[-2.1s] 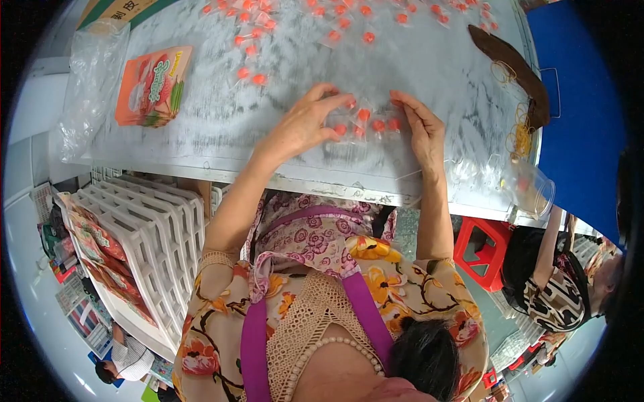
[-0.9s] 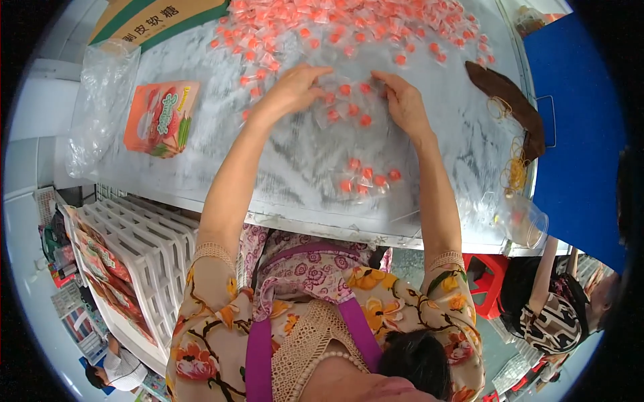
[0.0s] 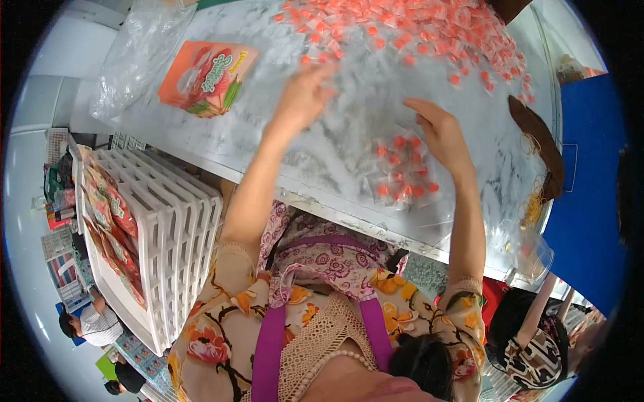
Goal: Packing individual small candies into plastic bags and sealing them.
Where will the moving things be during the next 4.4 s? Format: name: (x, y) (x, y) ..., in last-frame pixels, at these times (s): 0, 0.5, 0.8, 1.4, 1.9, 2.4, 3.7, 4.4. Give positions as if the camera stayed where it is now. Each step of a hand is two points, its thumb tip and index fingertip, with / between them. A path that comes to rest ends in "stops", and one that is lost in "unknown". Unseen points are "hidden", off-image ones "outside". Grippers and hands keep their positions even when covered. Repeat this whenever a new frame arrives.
handful of wrapped red candies: (404, 171) (404, 171) (404, 171) (397, 165) (392, 156) (381, 150) (419, 144) (362, 120)
orange Peeled Fudge pouch: hidden hidden hidden hidden hidden hidden (268, 87) (288, 105)
thin stack of orange pouches: hidden hidden hidden hidden hidden hidden (271, 94) (291, 114)
left hand: (335, 98)/(340, 74) (300, 93)/(302, 64) (308, 115)/(316, 78) (374, 153)/(377, 115) (402, 138)/(404, 124) (377, 107)/(381, 95) (279, 111)/(264, 118) (329, 115)/(326, 134)
right hand: (421, 120)/(404, 101) (361, 78)/(342, 64) (351, 89)/(334, 75) (389, 208)/(432, 150) (367, 175)/(404, 124) (368, 167)/(375, 138) (403, 150)/(407, 135) (361, 113)/(355, 99)

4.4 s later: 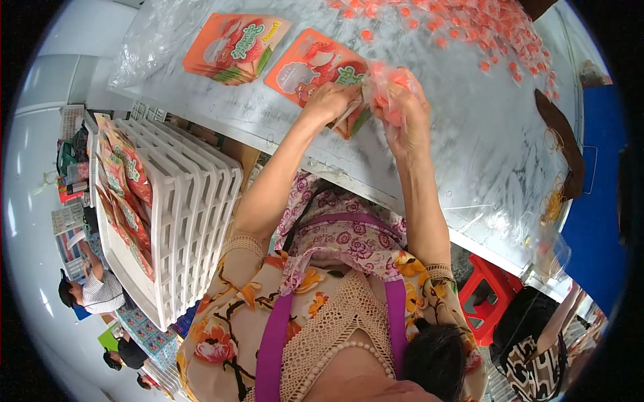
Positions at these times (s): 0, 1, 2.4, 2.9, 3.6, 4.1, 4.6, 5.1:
handful of wrapped red candies: (392, 94) (364, 98) (355, 93) (391, 107) (348, 86) (350, 86) (357, 91) (354, 82)
orange Peeled Fudge pouch: (317, 76) (319, 70) (326, 32) (323, 64) (304, 61) (297, 67) (308, 57) (309, 59)
thin stack of orange pouches: (320, 84) (319, 106) stops
left hand: (359, 88)/(354, 107) (341, 87)/(340, 91) (337, 70)/(333, 71) (331, 88)/(324, 88) (332, 78)/(332, 77) (343, 85)/(338, 80) (348, 80)/(345, 79) (344, 68)/(341, 70)
right hand: (395, 84)/(388, 71) (355, 95)/(360, 85) (349, 89)/(354, 80) (386, 101)/(384, 91) (340, 87)/(347, 77) (341, 87)/(343, 81) (354, 85)/(346, 81) (366, 66)/(354, 61)

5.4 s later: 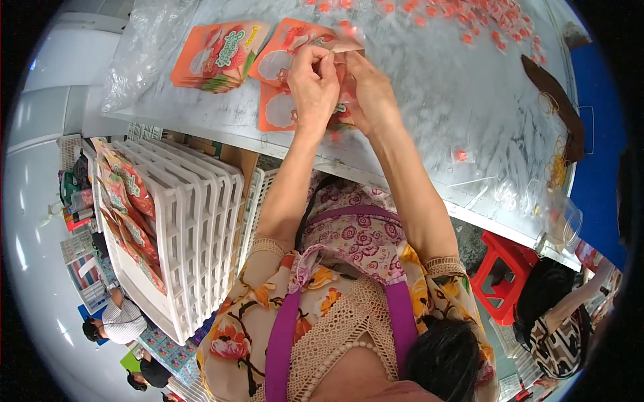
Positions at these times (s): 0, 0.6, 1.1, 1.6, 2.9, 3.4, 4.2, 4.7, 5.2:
handful of wrapped red candies: (341, 66) (338, 60) (285, 33) (282, 59) (397, 70) (380, 44) hidden hidden hidden
orange Peeled Fudge pouch: (296, 52) (307, 51) (283, 34) (278, 54) (393, 68) (380, 68) (370, 88) (382, 113) (305, 185)
left hand: (331, 57)/(328, 59) (323, 51)/(320, 53) (251, 20)/(251, 20) (228, 36)/(230, 37) (371, 39)/(369, 44) (348, 37)/(343, 19) (364, 78)/(364, 58) (378, 102)/(375, 91) (302, 181)/(302, 164)
right hand: (354, 56)/(336, 56) (339, 72)/(330, 55) (356, 20)/(354, 6) (349, 129)/(337, 115) (435, 85)/(464, 43) (426, 89)/(433, 60) (432, 75)/(436, 62) (407, 103)/(412, 93) (350, 181)/(371, 161)

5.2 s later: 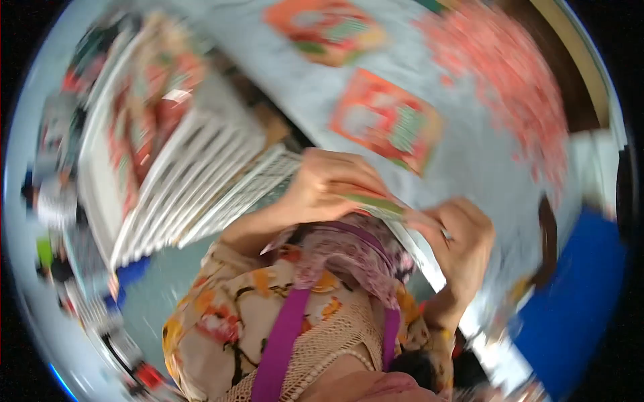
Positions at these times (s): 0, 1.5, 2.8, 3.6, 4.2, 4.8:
thin stack of orange pouches: (387, 121) (404, 126) (401, 116) (415, 127) (419, 132) (419, 132)
cluster of wrapped red candies: hidden (485, 167) (472, 198) (465, 200) (453, 198) (448, 204)
left hand: (377, 199)/(386, 187) (409, 174)/(424, 151) (398, 157)/(413, 138) (415, 162)/(431, 147) (441, 163)/(451, 156) (442, 176)/(454, 164)
right hand: (412, 223)/(433, 218) (503, 172)/(504, 166) (483, 207)/(491, 200) (478, 194)/(487, 180) (474, 193)/(470, 176) (469, 203)/(464, 183)

